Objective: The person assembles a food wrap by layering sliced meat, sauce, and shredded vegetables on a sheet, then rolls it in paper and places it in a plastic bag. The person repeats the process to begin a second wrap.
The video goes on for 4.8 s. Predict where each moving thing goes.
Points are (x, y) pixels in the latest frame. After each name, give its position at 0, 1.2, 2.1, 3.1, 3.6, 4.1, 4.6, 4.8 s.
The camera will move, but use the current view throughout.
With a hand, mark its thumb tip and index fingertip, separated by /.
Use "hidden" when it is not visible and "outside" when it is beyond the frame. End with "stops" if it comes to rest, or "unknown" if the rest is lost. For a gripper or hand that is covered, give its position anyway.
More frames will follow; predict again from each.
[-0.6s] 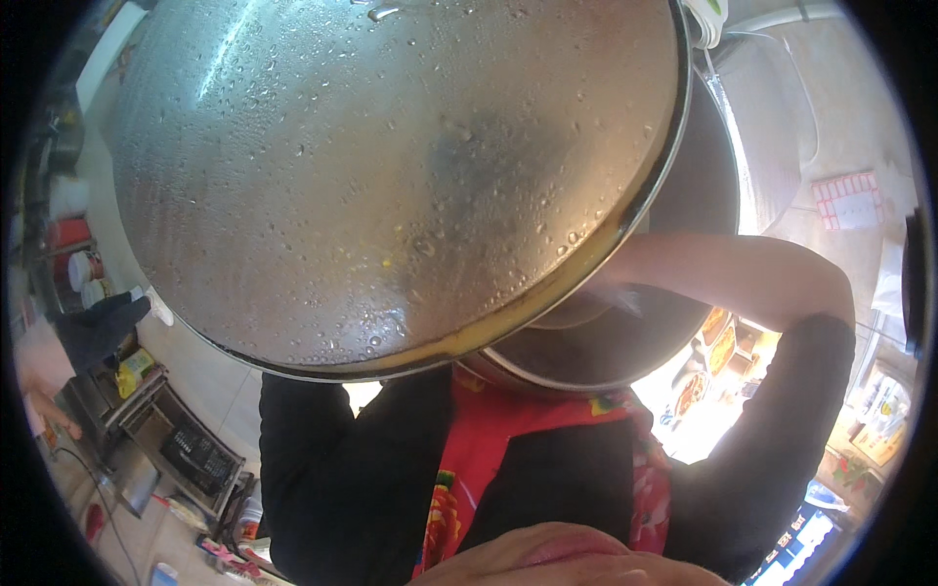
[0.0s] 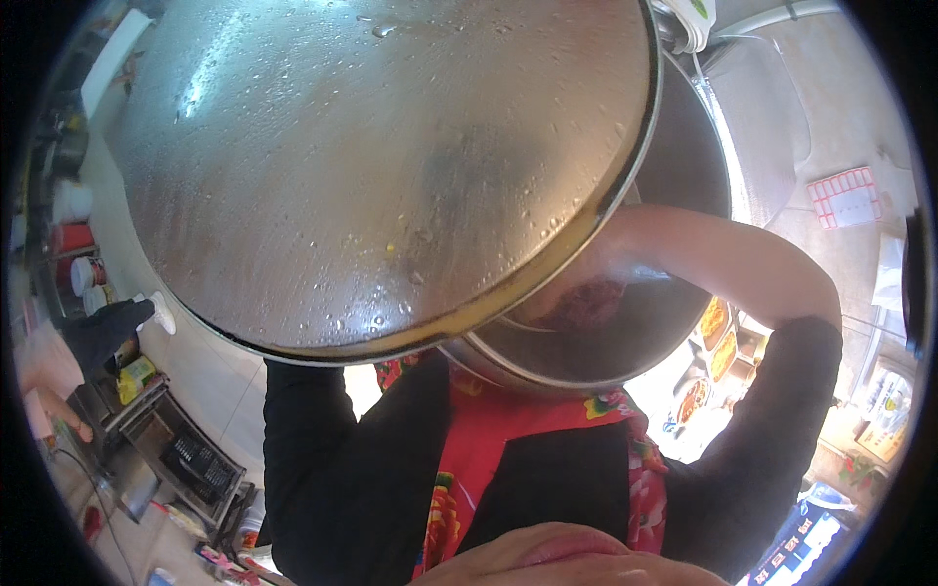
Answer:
stainless steel pot lid: (384, 154) (601, 95) (733, 219) stops
portion of purple sticky rice: (586, 303) (650, 303) (682, 337) (659, 330) stops
left hand: (385, 79)/(397, 28) (600, 21)/(656, 13) (678, 317)/(693, 305) (614, 362)/(627, 356) (618, 361)/(625, 355) stops
right hand: (556, 303)/(544, 284) (672, 290)/(664, 264) (682, 346)/(690, 332) (678, 322)/(681, 312) (676, 327)/(681, 324) (684, 311)/(680, 312) (638, 353)/(647, 336) (627, 367)/(637, 346)

